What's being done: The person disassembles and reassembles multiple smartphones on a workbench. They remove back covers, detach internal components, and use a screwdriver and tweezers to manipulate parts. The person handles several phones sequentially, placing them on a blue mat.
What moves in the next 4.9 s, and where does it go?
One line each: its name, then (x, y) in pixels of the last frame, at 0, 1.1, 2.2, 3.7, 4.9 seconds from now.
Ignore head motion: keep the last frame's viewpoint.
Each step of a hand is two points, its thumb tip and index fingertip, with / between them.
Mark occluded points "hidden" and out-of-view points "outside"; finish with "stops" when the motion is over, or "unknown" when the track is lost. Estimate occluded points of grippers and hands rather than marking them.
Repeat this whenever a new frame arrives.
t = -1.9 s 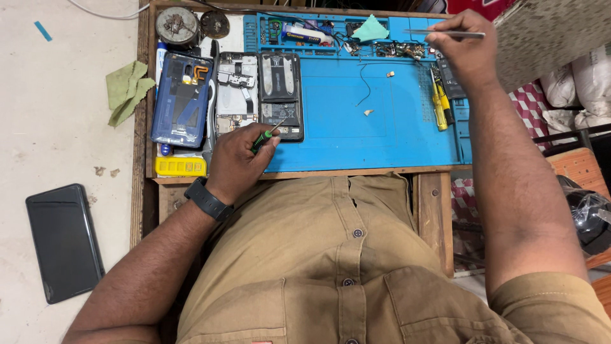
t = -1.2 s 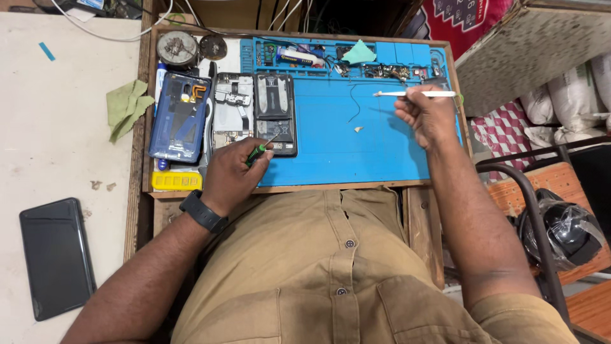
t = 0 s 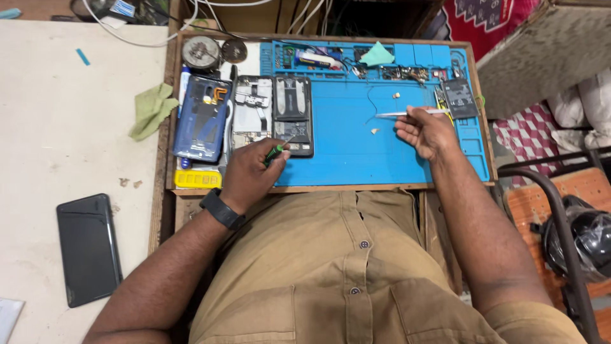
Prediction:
metal tweezers: (411, 114) (473, 71) (444, 106) (414, 69) (414, 120)
tiny white and orange component: (396, 96) (396, 96) (396, 96) (380, 74) hidden
right hand: (412, 107)/(411, 113) (450, 64)/(451, 64) (442, 99)/(441, 104) (402, 65)/(406, 67) (410, 116)/(410, 118)

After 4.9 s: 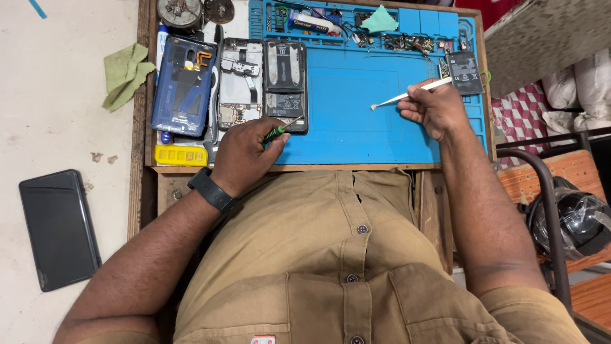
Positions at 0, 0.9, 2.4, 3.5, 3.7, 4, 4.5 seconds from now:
metal tweezers: (415, 92) (533, 106) (411, 126) (374, 123) stops
small beige scrap: (373, 107) (489, 104) (471, 111) stops
right hand: (412, 87)/(412, 89) (524, 98)/(530, 100) (413, 102)/(409, 115) (433, 103)/(452, 93) (432, 94)/(448, 89) (427, 95)/(441, 92) (408, 105)/(425, 94)

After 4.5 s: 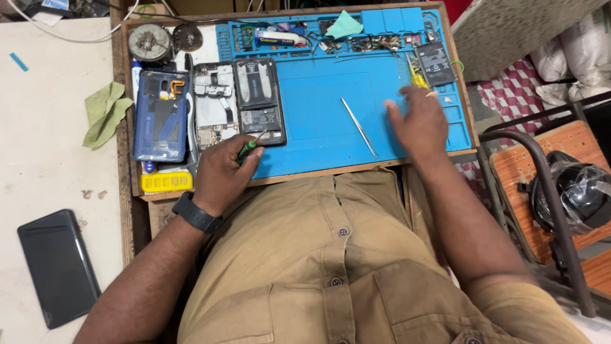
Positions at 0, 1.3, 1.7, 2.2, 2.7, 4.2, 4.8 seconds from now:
metal tweezers: (358, 125) (351, 126) (353, 128) (389, 109) (412, 112) (406, 118) (406, 118)
green and black screwdriver: (247, 148) (200, 115) (196, 121) stops
phone frame with yellow strips and black ribbon cables: hidden hidden hidden hidden (476, 78) (356, 119) (305, 152)
left hand: (261, 151)/(257, 143) (209, 120)/(191, 109) (221, 135)/(211, 127) (252, 156)/(246, 144) (254, 160)/(250, 149) (280, 181)/(282, 161) (291, 184)/(297, 165)
right hand: (387, 105)/(403, 92) (366, 147)/(363, 130) (366, 148)/(364, 133) (389, 134)/(393, 130) (419, 129)/(431, 120) (393, 149)/(386, 142) (352, 183)/(342, 172)

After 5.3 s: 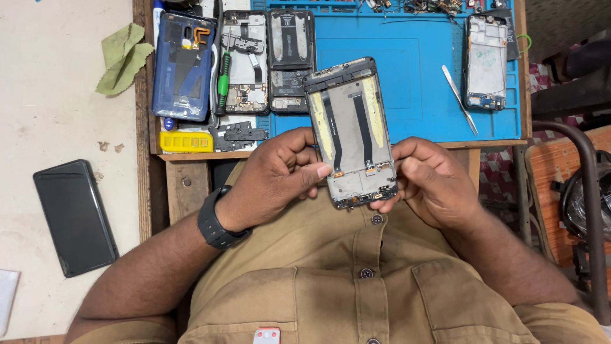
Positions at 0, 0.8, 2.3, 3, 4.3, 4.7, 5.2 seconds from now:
phone frame with yellow strips and black ribbon cables: (350, 133) (350, 137) (385, 57) (342, 65) (356, 80) (335, 92) (338, 103)
silver-white phone frame with blue board: (486, 62) (486, 62) (486, 62) (486, 62) (486, 62) (486, 62) (492, 41)
left hand: (327, 168)/(335, 146) (327, 174)/(335, 151) (367, 106)/(372, 72) (320, 68)/(323, 58) (333, 84)/(337, 79) (325, 93)/(330, 89) (326, 97)/(335, 94)
right hand: (412, 160)/(385, 164) (395, 169)/(380, 167) (370, 72)/(351, 75) (350, 94)/(343, 91) (394, 94)/(388, 89) (396, 105)/(395, 99) (456, 77)/(500, 65)

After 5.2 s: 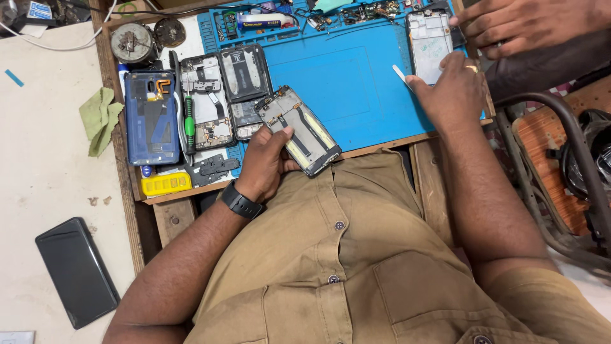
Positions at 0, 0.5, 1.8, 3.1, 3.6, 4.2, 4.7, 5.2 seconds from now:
phone frame with yellow strips and black ribbon cables: (298, 131) (290, 132) (285, 139) (159, 97) (126, 102) (224, 136) (184, 120) (168, 104)
silver-white phone frame with blue board: (431, 46) (425, 68) (408, 73) (387, 82) stops
left hand: (288, 128)/(297, 122) (280, 131)/(289, 124) (277, 144)/(282, 134) (128, 107)/(152, 92) (112, 108)/(121, 103) (215, 136)/(206, 130) (175, 118)/(182, 110) (126, 114)/(165, 95)
right hand: (410, 82)/(448, 64) (413, 101)/(449, 80) (399, 119)/(437, 74) (432, 154)/(440, 149) (396, 176)/(403, 151) (382, 178)/(394, 159) (322, 143)/(318, 134) (213, 138)/(194, 125)

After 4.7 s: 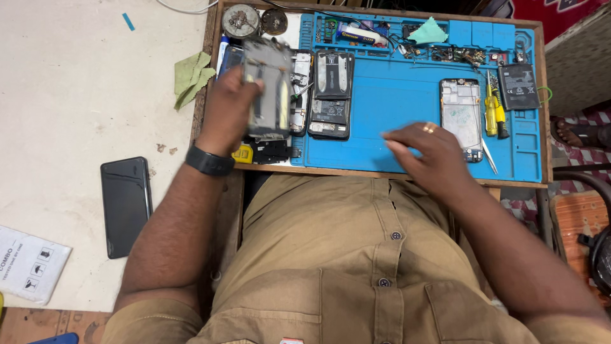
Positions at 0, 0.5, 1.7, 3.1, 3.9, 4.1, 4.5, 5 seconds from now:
green and black screwdriver: hidden hidden (469, 121) (456, 213) (458, 218) (499, 145) (466, 125) (434, 126)
phone frame with yellow strips and black ribbon cables: (267, 90) (276, 68) (329, 112) (330, 125) (336, 123) (355, 117) (374, 123) (375, 116)
left hand: (262, 85)/(268, 81) (239, 66)/(275, 61) (285, 113)/(355, 115) (278, 130)/(360, 127) (297, 128)/(363, 125) (350, 124)/(356, 118) (375, 135)/(363, 121) (364, 156)/(363, 122)
right hand: (389, 144)/(387, 134) (285, 113)/(274, 97) (444, 144)/(536, 99) (430, 226)/(442, 186) (441, 232)/(446, 194) (463, 164)/(524, 132) (445, 134)/(509, 113) (414, 140)/(463, 111)

